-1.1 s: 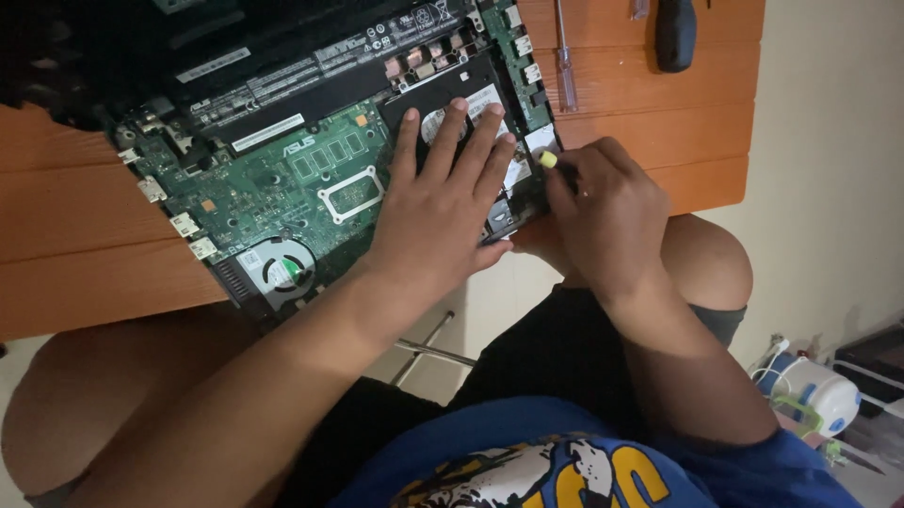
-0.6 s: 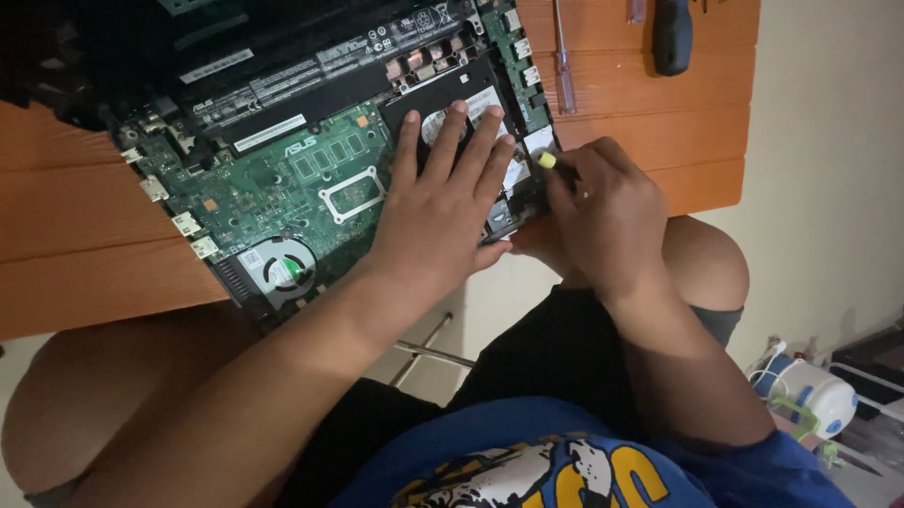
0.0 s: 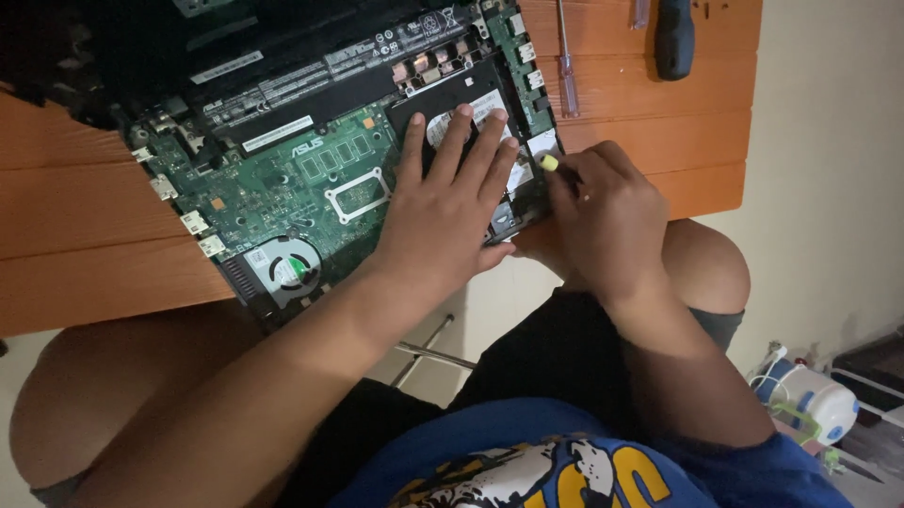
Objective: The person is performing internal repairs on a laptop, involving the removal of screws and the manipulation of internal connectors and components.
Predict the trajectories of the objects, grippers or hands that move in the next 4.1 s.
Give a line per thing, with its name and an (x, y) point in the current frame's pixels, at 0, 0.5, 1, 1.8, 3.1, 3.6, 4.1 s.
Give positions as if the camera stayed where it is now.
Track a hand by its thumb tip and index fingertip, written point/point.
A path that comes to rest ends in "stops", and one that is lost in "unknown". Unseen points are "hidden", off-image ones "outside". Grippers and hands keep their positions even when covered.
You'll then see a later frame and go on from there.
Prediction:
precision screwdriver with yellow cap: (554, 165) (617, 142) (601, 180) (590, 154) (552, 158) (560, 155) (574, 153)
left hand: (513, 252)/(515, 140) (539, 174)/(545, 149) (580, 177)/(577, 173) (544, 211)/(541, 150) (522, 218)/(522, 151) stops
right hand: (553, 169)/(560, 163) (590, 158)/(594, 160) (603, 174)/(600, 168) (577, 165)/(581, 157) (562, 168)/(558, 163) (545, 162)/(570, 179) (557, 168)/(570, 172)

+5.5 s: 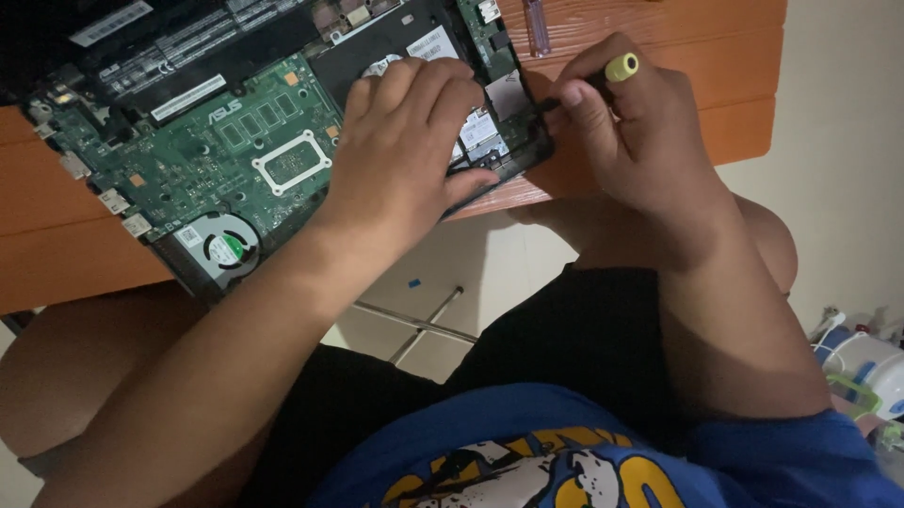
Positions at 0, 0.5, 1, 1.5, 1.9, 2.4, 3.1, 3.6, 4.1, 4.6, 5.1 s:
precision screwdriver with yellow cap: (610, 73) (576, 104) (566, 94) (564, 92) (570, 99) stops
left hand: (491, 179)/(476, 97) (552, 109)/(551, 54) (560, 102)/(565, 66) (555, 105)/(563, 65) (555, 106)/(570, 70) (557, 112)/(571, 79) (556, 105)/(564, 69) (550, 104)/(568, 66) (557, 114)/(571, 79) stops
right hand: (568, 85)/(565, 92) (541, 110)/(543, 108) (546, 101)/(560, 120) (539, 91)/(574, 118) (538, 97)/(572, 117) (537, 108)/(553, 122) (543, 107)/(556, 113) (528, 95)/(570, 112) (540, 107)/(547, 110) (533, 96)/(562, 108) (535, 110)/(552, 109)

